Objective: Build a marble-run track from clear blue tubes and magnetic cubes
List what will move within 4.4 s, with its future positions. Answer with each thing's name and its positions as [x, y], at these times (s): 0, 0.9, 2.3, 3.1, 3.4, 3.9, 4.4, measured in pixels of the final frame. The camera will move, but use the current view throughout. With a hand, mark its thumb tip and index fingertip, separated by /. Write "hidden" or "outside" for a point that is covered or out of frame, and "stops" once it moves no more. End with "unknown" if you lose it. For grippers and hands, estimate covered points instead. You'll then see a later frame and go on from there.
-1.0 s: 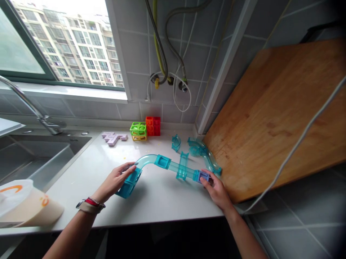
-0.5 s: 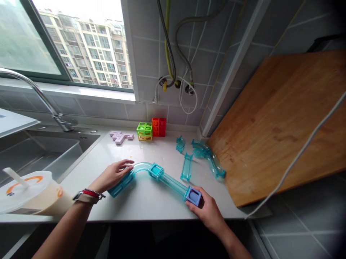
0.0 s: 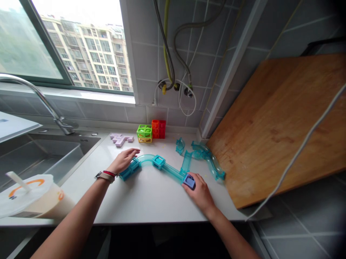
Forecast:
clear blue curved tube: [180, 146] [180, 146] [178, 149] [156, 175] [152, 190] [159, 186] [156, 187]
left hand: [139, 152]/[141, 152] [129, 174]/[127, 165] [118, 171]/[117, 165] [155, 180]/[154, 172] [143, 178]/[145, 177] [158, 180]/[159, 173] [155, 180]/[157, 173]
right hand: [185, 184]/[187, 174] [190, 166]/[187, 165] [184, 148]/[177, 145] [156, 174]/[154, 174] [168, 174]/[163, 176] [165, 171]/[159, 170] [157, 179]/[156, 174]

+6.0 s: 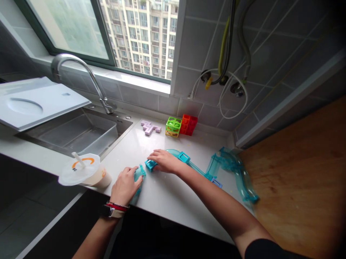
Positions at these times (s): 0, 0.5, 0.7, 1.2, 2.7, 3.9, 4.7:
blue tube track assembly with cubes: [183, 158] [183, 158] [183, 158] [183, 158] [179, 157] [179, 149] [179, 151]
left hand: [141, 175]/[139, 167] [147, 172]/[144, 167] [147, 172]/[143, 167] [147, 171]/[144, 166] [151, 168]/[148, 157] [157, 159]/[150, 158] [139, 180]/[142, 171]
right hand: [155, 170]/[147, 161] [153, 168]/[147, 161] [153, 168]/[148, 161] [153, 168]/[148, 161] [183, 164]/[185, 151] unknown

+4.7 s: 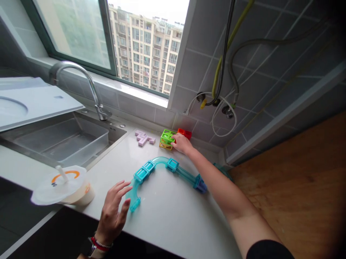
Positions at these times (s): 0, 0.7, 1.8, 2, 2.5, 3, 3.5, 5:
green magnetic cube: [170, 139] [166, 138] [166, 142] [156, 192] [147, 200] [142, 211] stops
left hand: [127, 198]/[132, 188] [126, 197]/[132, 189] [122, 195]/[129, 189] [123, 207]/[132, 194] [121, 208]/[140, 195] [130, 207]/[140, 197] [126, 207]/[140, 199] [123, 194]/[127, 185]
right hand: [171, 143]/[171, 139] [164, 141]/[164, 140] [169, 146]/[168, 146] [162, 190]/[159, 192] [149, 214]/[156, 191] [142, 224]/[146, 204] [138, 224]/[143, 203] [179, 169]/[178, 165]

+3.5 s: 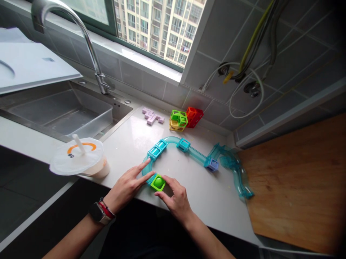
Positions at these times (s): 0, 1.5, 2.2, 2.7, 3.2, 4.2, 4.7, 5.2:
red magnetic cube: [199, 114] [199, 114] [197, 113] [199, 114] [201, 113] [174, 168] [166, 172] [165, 171]
left hand: [142, 180]/[155, 173] [140, 168]/[142, 161] [156, 161]/[157, 154] [193, 127]/[196, 111] [195, 121]/[196, 113] [167, 170]/[169, 160] [163, 186]/[164, 168] [161, 183]/[161, 166]
right hand: [156, 195]/[160, 177] [194, 148]/[192, 144] [197, 118]/[195, 105] [196, 118]/[196, 112] [196, 115]/[198, 111] [175, 163]/[171, 162] [169, 168]/[164, 166] [167, 181]/[164, 164]

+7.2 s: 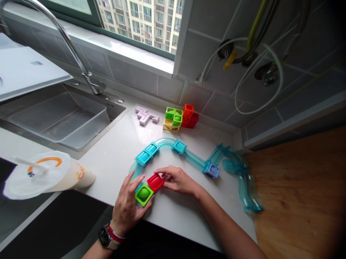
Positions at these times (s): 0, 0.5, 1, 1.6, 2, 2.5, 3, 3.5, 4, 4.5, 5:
red magnetic cube: [156, 181] [157, 180] [162, 178] [157, 182] [158, 179] [155, 183] stops
orange magnetic cube: [189, 110] [189, 110] [189, 110] [189, 110] [189, 110] [189, 110] [189, 110] [189, 110] [188, 109] [197, 105] [162, 169]
left hand: [149, 195]/[144, 177] [150, 195]/[144, 178] [150, 195]/[145, 178] [150, 196]/[145, 179] [149, 196]/[145, 179] [150, 195]/[146, 179] [150, 195]/[146, 179] [149, 195]/[150, 183] stops
right hand: [161, 185]/[153, 173] [164, 182]/[156, 171] [165, 184]/[166, 170] [165, 185]/[159, 170] [164, 184]/[159, 173] [160, 174]/[163, 182] [157, 176]/[158, 183] [185, 140]/[184, 143] [188, 114]/[189, 103] [195, 106]/[197, 104] [163, 166]/[163, 163]

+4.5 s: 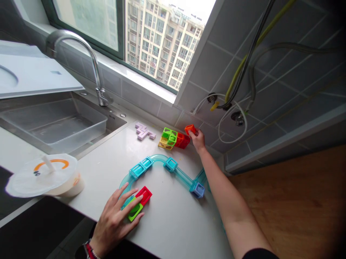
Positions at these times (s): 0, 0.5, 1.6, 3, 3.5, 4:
red magnetic cube: [144, 196] [144, 196] [144, 196] [149, 190] [148, 191] [144, 193]
orange magnetic cube: [191, 131] [156, 183] [153, 186] stops
clear blue curved tube piece: [216, 177] [216, 177] [216, 177] [222, 178] [225, 171] [184, 199]
left hand: [136, 211]/[143, 197] [137, 211]/[143, 197] [149, 202]/[148, 185] [156, 191]/[154, 176] [157, 192]/[154, 176] [178, 210]/[176, 186]
right hand: [189, 131]/[191, 129] [156, 180]/[155, 179] [164, 180]/[160, 178] [224, 177]/[226, 174] [225, 176]/[229, 172] [184, 203]/[183, 191]

